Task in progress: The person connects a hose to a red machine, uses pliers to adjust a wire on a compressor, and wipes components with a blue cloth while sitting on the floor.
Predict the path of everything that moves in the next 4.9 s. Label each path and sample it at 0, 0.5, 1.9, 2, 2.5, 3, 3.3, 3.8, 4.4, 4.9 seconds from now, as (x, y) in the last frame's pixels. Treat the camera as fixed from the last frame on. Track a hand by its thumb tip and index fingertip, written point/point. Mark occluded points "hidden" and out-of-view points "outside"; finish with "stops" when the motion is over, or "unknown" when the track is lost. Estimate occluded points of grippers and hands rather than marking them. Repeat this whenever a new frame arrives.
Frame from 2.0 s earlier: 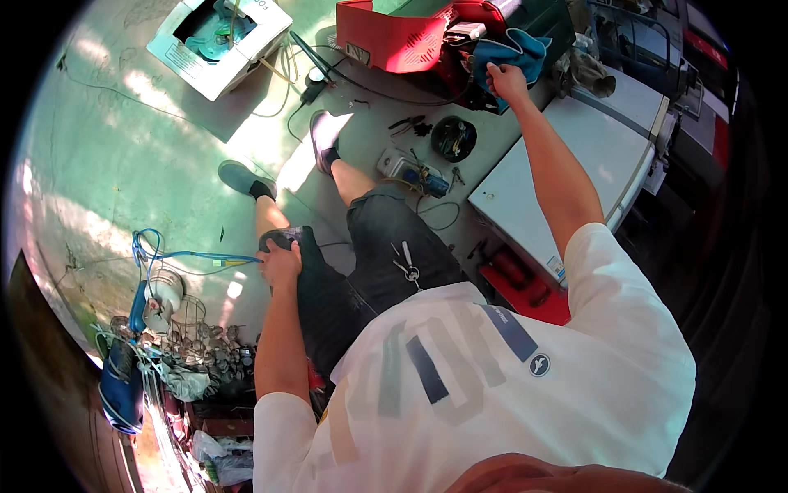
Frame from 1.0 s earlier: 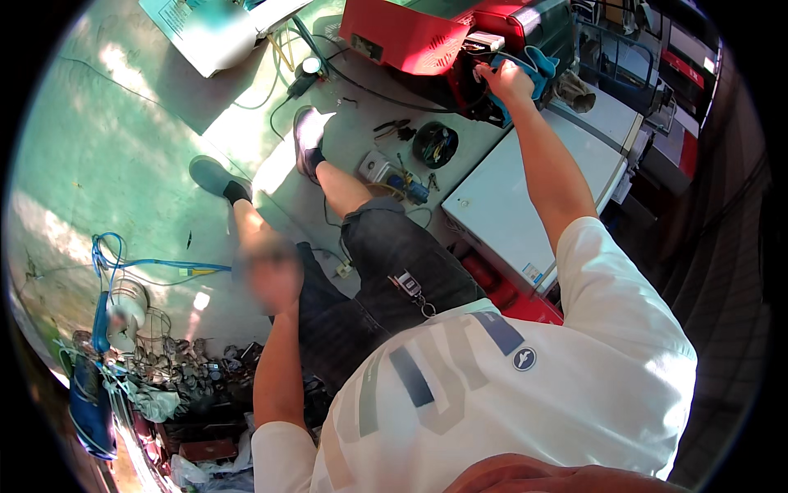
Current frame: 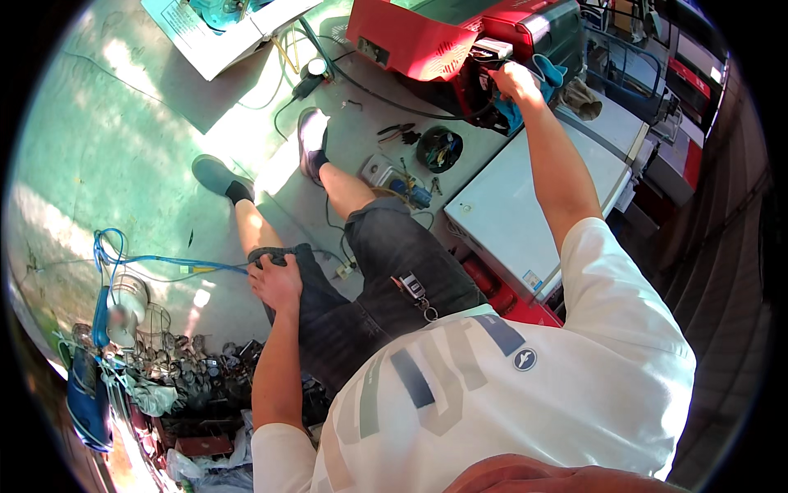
black hose with pressure gauge: (380, 99) (380, 99) (380, 99) (380, 99) (380, 99) (380, 99) (380, 99) (387, 85) (350, 65) (345, 65)
left hand: (286, 258)/(265, 258) (286, 258)/(267, 258) (286, 262)/(266, 261) (287, 262)/(267, 261) (283, 261)/(264, 260) (271, 255)/(253, 254) (262, 258)/(243, 254) (469, 46)/(449, 50) (467, 65)/(454, 66) (459, 59)/(445, 61)
right hand: (485, 74)/(501, 84) (487, 72)/(507, 77) (489, 72)/(507, 77) (489, 73)/(507, 76) (486, 70)/(504, 78) (499, 100)/(493, 106) (496, 121)/(482, 117) (464, 108)/(461, 102) (468, 91)/(458, 88) (465, 88)/(452, 87)

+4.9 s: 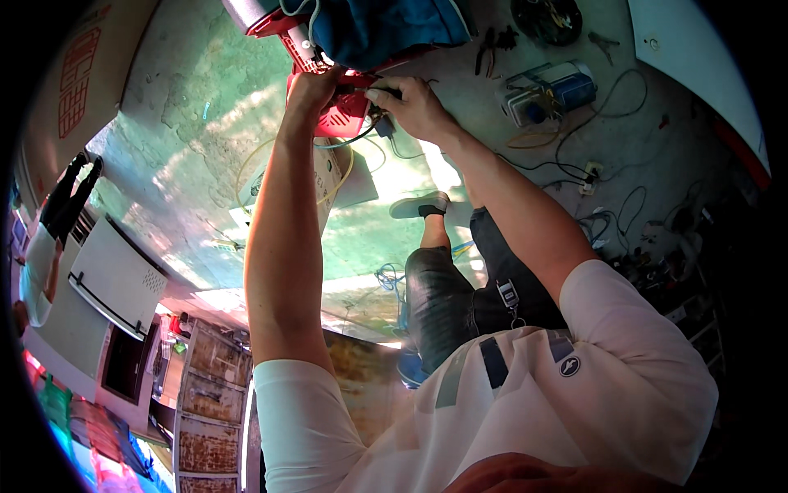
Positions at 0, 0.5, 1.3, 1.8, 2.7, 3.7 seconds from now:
black hose with pressure gauge: (351, 141) (348, 141) (351, 140) (354, 140) (354, 140) (390, 103)
left hand: (339, 68)/(341, 90) (343, 62)/(341, 90) (342, 59)/(347, 84) (345, 60)/(344, 87) (349, 64)/(345, 88) (353, 135)/(356, 155)
right hand: (369, 93)/(373, 96) (371, 94)/(372, 93) (371, 94)/(372, 96) (372, 95)/(373, 96) (373, 100)/(372, 97) (388, 173)/(390, 161)

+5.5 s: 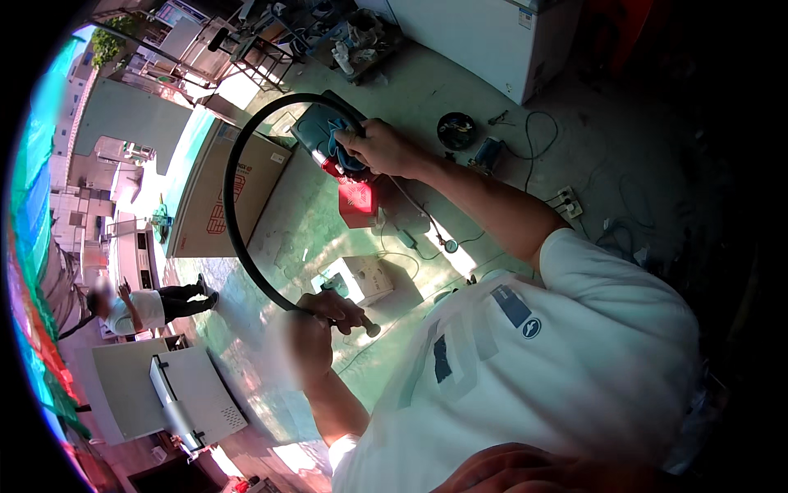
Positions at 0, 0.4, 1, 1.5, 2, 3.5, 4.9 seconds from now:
black hose with pressure gauge: (252, 123) (321, 130) (575, 236) (395, 142) (368, 262) (447, 203) (426, 231)
right hand: (337, 137)/(354, 156) (433, 265)/(437, 260) (559, 190)/(558, 194) (539, 202)/(545, 208) (411, 283)/(418, 265) (469, 247)/(478, 240) (447, 250)/(446, 240)

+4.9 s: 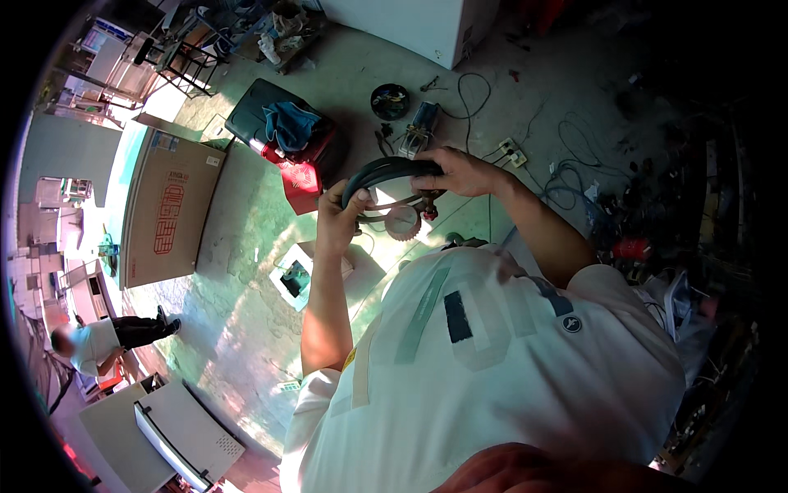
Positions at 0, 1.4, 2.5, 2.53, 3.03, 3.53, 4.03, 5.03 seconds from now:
black hose with pressure gauge: (392, 170) (619, 143) (677, 137) (679, 138) (699, 155) (726, 169) (724, 181) (721, 141)
left hand: (367, 189)/(368, 195) (424, 121)/(417, 126) (567, 51)/(566, 51) (568, 50)/(567, 50) (619, 53)/(617, 54) (630, 52)/(629, 52) (650, 59)/(648, 58) (651, 64)/(649, 64)
right hand: (417, 186)/(413, 179) (617, 150)/(620, 153) (676, 137)/(675, 144) (677, 138)/(676, 144) (698, 153)/(695, 157) (726, 167)/(723, 170) (727, 185)/(725, 185) (720, 143)/(722, 146)

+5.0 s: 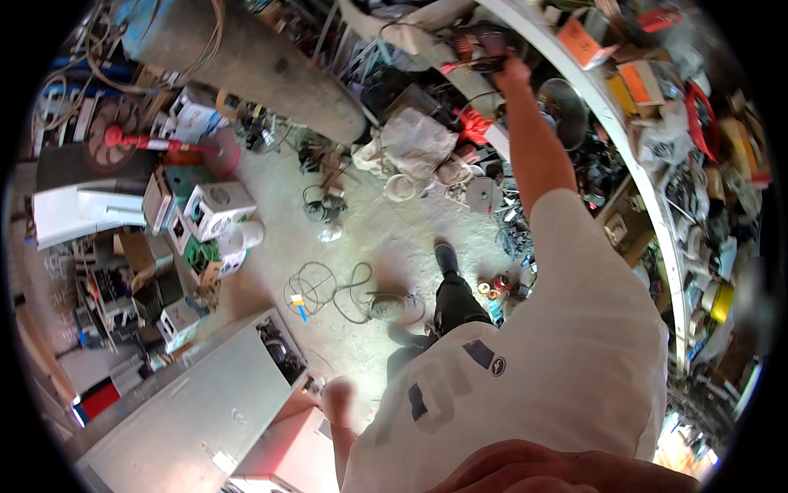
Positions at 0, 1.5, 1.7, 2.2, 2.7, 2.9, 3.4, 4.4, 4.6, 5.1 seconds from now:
green cordless drill: outside outside outside outside outside outside (267, 490) outside outside outside
left hand: (345, 385)/(344, 381) (447, 432)/(448, 429) (443, 417)/(447, 414) (399, 460)/(402, 455) (447, 466)/(448, 462) (440, 481)/(442, 477) (453, 486)/(455, 482) outside outside outside
right hand: (491, 63)/(497, 49) (289, 379)/(289, 374) (316, 404)/(317, 399) (298, 470)/(295, 470) (278, 487)/(274, 489) (271, 480)/(269, 485) (262, 481)/(255, 481) outside outside outside

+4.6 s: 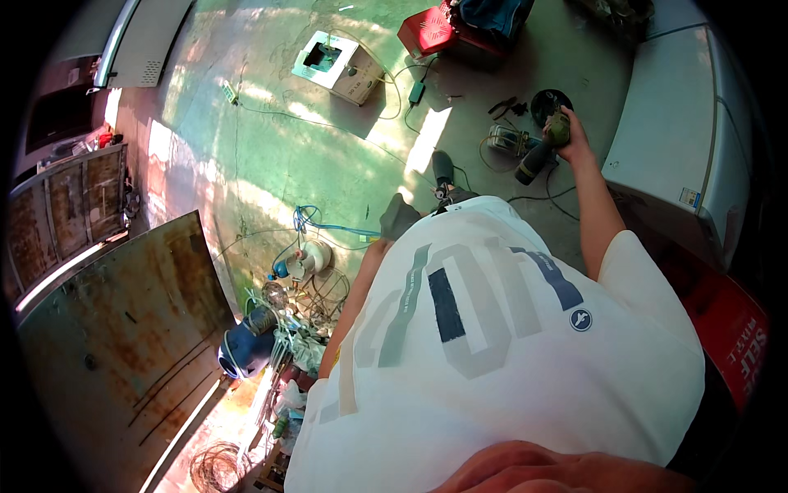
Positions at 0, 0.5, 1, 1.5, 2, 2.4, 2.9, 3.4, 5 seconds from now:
green cordless drill: (547, 144) (556, 130) (464, 125) (467, 122) (464, 126) stops
left hand: (394, 242)/(392, 250) (342, 186)/(340, 194) (333, 153)/(327, 156) (343, 72)/(331, 56) (342, 70)/(333, 54) (342, 70)/(333, 54) (343, 69)/(335, 53) (346, 70)/(337, 53) (341, 167)/(340, 166)
right hand: (563, 106)/(553, 114) (597, 121)/(559, 105) (459, 110)/(474, 124) (458, 122)/(476, 126) (462, 126)/(475, 129) (466, 104)/(469, 103) (528, 111)/(542, 117) (456, 82)/(466, 77) (445, 206)/(449, 202)

